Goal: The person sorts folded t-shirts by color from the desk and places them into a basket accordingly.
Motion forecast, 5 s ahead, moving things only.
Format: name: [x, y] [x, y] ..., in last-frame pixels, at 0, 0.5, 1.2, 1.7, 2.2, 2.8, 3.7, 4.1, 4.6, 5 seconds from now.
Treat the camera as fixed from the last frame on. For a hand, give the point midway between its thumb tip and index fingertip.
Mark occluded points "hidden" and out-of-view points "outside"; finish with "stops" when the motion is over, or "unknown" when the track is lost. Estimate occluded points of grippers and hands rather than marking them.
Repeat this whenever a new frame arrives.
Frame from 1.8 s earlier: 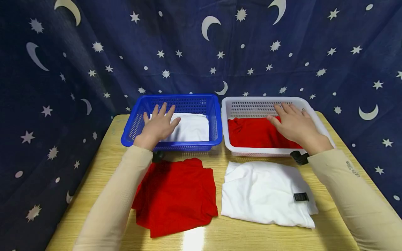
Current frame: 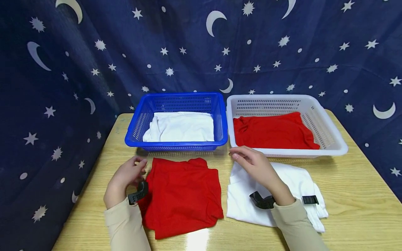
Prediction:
folded red t-shirt: [183, 197] [183, 197] [190, 187] [189, 185] [189, 185] [191, 188] [213, 185] [231, 168] [246, 146] [259, 135]
left hand: [146, 163] [152, 166] [165, 159] [148, 161] [160, 163] [169, 164] [189, 160] [197, 146] [217, 132] [228, 125]
right hand: [233, 155] [218, 171] [215, 170] [218, 168] [216, 168] [208, 177] [232, 163] [255, 144] [275, 129] [296, 119]

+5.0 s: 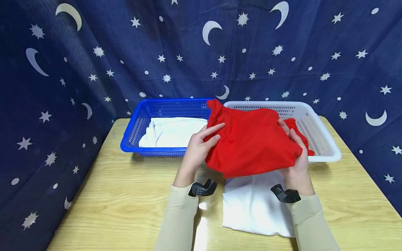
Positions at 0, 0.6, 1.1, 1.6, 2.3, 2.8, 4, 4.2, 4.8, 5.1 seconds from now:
folded red t-shirt: [252, 140] [267, 124] [274, 128] [273, 133] [269, 135] [269, 136] [265, 139] stops
left hand: [223, 131] [242, 119] [249, 130] [254, 135] [256, 140] [256, 141] [249, 163] [242, 167] [227, 179] [230, 180]
right hand: [288, 125] [299, 123] [303, 129] [302, 132] [298, 135] [299, 133] [301, 138] [306, 149] [301, 174] [308, 176]

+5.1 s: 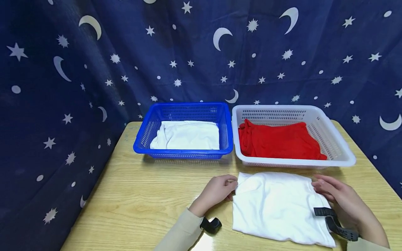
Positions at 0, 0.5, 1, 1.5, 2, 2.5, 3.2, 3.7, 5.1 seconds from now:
folded white t-shirt with black tag: [281, 208] [281, 207] [267, 202] [257, 203] [259, 199] [250, 179] [225, 143] [201, 133] [187, 126]
left hand: [240, 183] [238, 193] [232, 188] [233, 196] [233, 189] [227, 170] [199, 137] [175, 133] [164, 124]
right hand: [320, 180] [313, 188] [293, 193] [281, 192] [291, 186] [287, 170] [264, 134] [232, 128] [210, 130]

